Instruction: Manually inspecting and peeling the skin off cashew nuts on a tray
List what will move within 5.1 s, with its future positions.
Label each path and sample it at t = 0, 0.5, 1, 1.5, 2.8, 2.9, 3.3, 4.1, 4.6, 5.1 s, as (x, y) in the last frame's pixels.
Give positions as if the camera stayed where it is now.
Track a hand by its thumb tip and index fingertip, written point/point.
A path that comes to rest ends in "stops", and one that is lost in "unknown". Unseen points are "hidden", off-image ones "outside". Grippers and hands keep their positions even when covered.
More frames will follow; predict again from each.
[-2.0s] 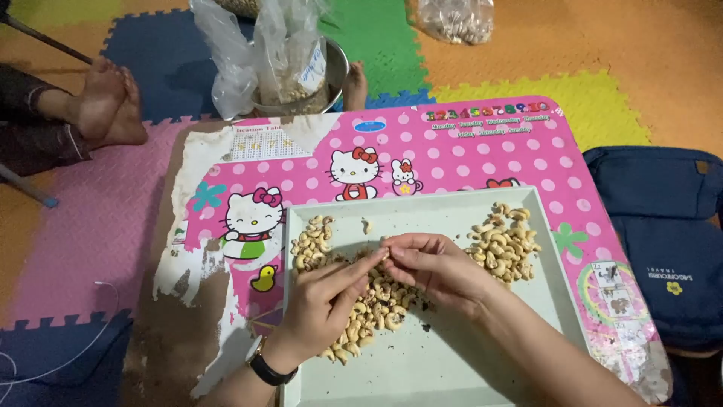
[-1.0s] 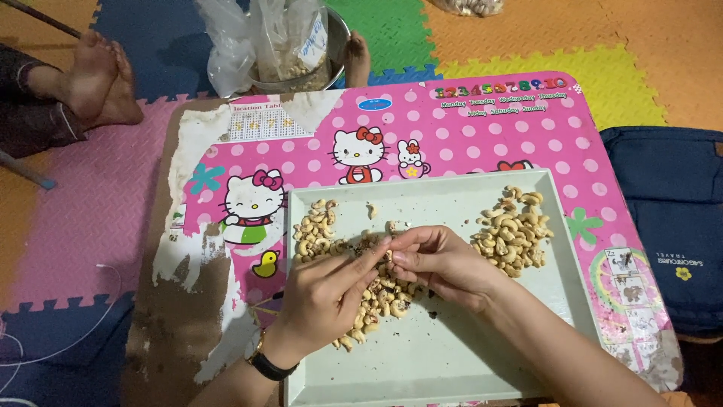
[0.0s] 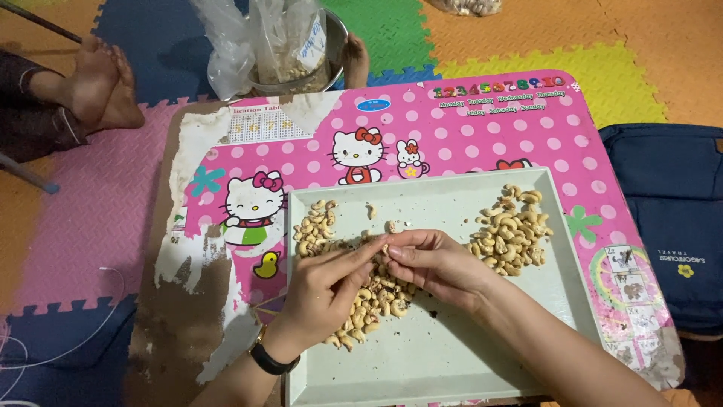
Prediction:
small thin peeling knife: (338, 283) (340, 284) (336, 278) (338, 283) (329, 267) (327, 267) (327, 263) (339, 285) (336, 281) (326, 267)
cashew nut: (372, 209) (372, 209) (372, 209) (372, 209) (372, 209) (372, 209) (376, 223) (385, 249) stops
left hand: (365, 270)/(385, 237) (366, 268)/(385, 235) (353, 263)/(383, 235) (367, 267)/(385, 235) (355, 255)/(363, 218) (355, 253)/(361, 217) (351, 246)/(360, 218) (363, 269)/(381, 228) (361, 268)/(380, 234) (353, 253)/(372, 231)
right hand: (396, 252)/(385, 244) (398, 251)/(390, 245) (397, 253)/(389, 246) (397, 249)/(385, 246) (458, 239)/(450, 227) (498, 239)/(491, 227) (392, 218)/(380, 219) (396, 249)/(381, 243) (394, 253)/(384, 249) (387, 262)/(385, 235)

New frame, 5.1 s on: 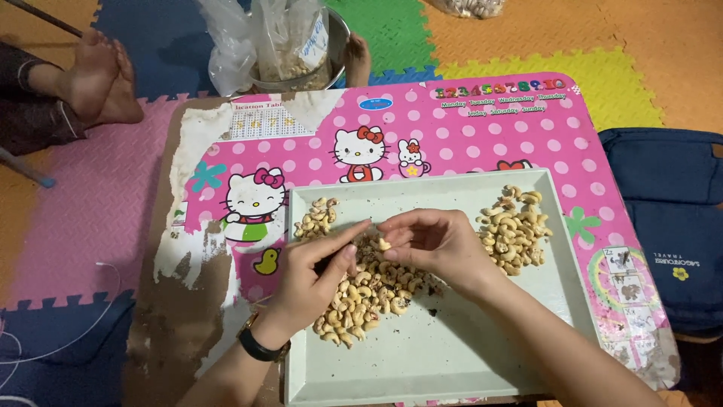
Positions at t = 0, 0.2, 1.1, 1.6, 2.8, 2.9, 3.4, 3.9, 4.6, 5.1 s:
small thin peeling knife: (324, 262) (318, 258) (318, 265) (337, 279) (344, 280) (343, 279) (337, 272) stops
cashew nut: (383, 243) (431, 237) hidden hidden hidden hidden hidden hidden hidden hidden
left hand: (351, 249)/(370, 227) (344, 241)/(363, 217) (346, 247)/(364, 224) (364, 268)/(380, 230) (369, 267)/(391, 232) (370, 265)/(390, 231) (355, 256)/(383, 227) (367, 263)/(384, 229) (362, 255)/(380, 226) (364, 257)/(383, 230)
right hand: (385, 258)/(383, 231) (439, 245)/(434, 231) (371, 231)/(368, 225) (398, 253)/(383, 242) (403, 248)/(395, 238) (401, 248)/(394, 240) (399, 249)/(387, 240) (399, 249)/(390, 239) (399, 253)/(388, 240) (397, 258)/(393, 246)

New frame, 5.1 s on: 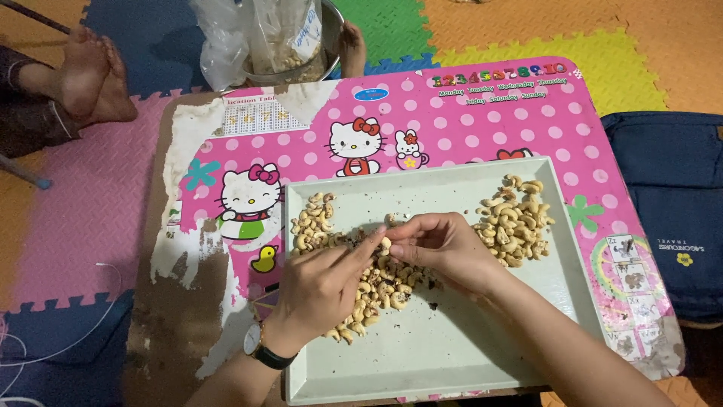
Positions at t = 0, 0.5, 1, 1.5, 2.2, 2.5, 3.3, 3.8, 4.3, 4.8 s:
right hand: (396, 255)/(392, 243) (400, 249)/(391, 239) (399, 251)/(391, 239) (400, 253)/(391, 240) (401, 252)/(384, 242) (407, 239)/(392, 230) (399, 252)/(388, 240) (398, 250)/(386, 235) (393, 258)/(386, 243) (390, 257)/(387, 240)

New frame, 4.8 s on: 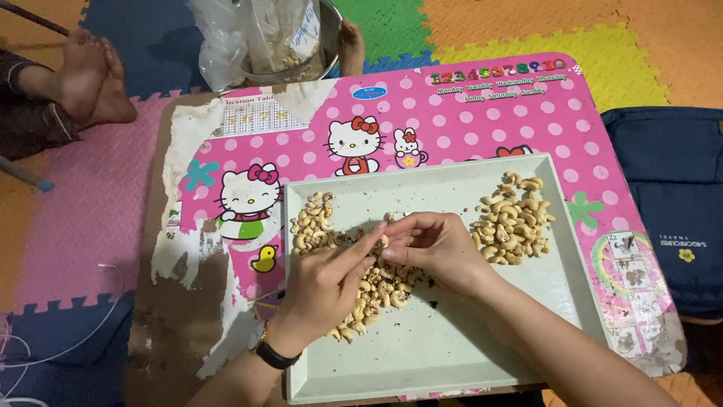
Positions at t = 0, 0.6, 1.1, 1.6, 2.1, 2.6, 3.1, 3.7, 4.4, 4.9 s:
left hand: (363, 259)/(382, 225) (359, 252)/(380, 223) (355, 252)/(380, 222) (353, 249)/(378, 227) (359, 257)/(381, 221) (358, 254)/(381, 224) (361, 259)/(382, 225) (356, 260)/(380, 227) (344, 256)/(379, 227) (355, 255)/(353, 248)

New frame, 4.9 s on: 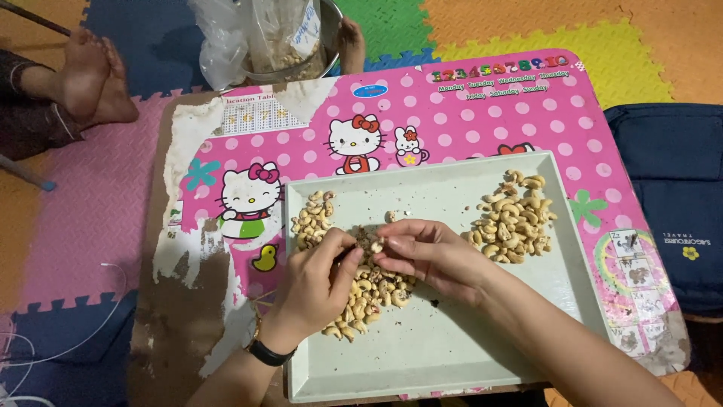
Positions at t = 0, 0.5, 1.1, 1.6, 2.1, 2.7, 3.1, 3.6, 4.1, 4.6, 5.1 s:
small thin peeling knife: (337, 266) (343, 282) (338, 278) (339, 279) (333, 272) (339, 267) (335, 269) (340, 262) (344, 272) (334, 272) (340, 272)
left hand: (355, 255)/(353, 247) (369, 261)/(378, 219) (368, 260)/(376, 221) (363, 260)/(377, 223) (363, 253)/(376, 219) (353, 246)/(380, 222) (357, 252)/(366, 218) (358, 254)/(359, 252) (364, 256)/(372, 216) stops

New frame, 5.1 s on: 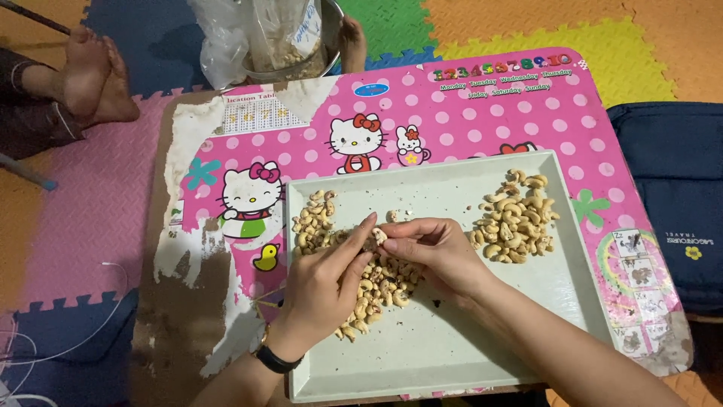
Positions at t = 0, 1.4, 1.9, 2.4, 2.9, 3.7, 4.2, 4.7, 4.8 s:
small thin peeling knife: (341, 271) (287, 258) (301, 265) (332, 271) stops
cashew nut: hidden hidden (360, 234) (373, 246) (372, 246) (388, 236) stops
left hand: (361, 255)/(373, 214) (311, 238)/(320, 211) (322, 239)/(341, 213) (364, 254)/(364, 245) (363, 255)/(367, 244) (366, 254)/(380, 219) (368, 257)/(378, 220) (365, 251)/(379, 219) (367, 249)/(380, 220)
right hand: (393, 246)/(387, 234) (401, 233)/(383, 225) (367, 241)/(357, 227) (376, 258)/(375, 239) (375, 256)/(372, 243) (398, 233)/(385, 233) stops

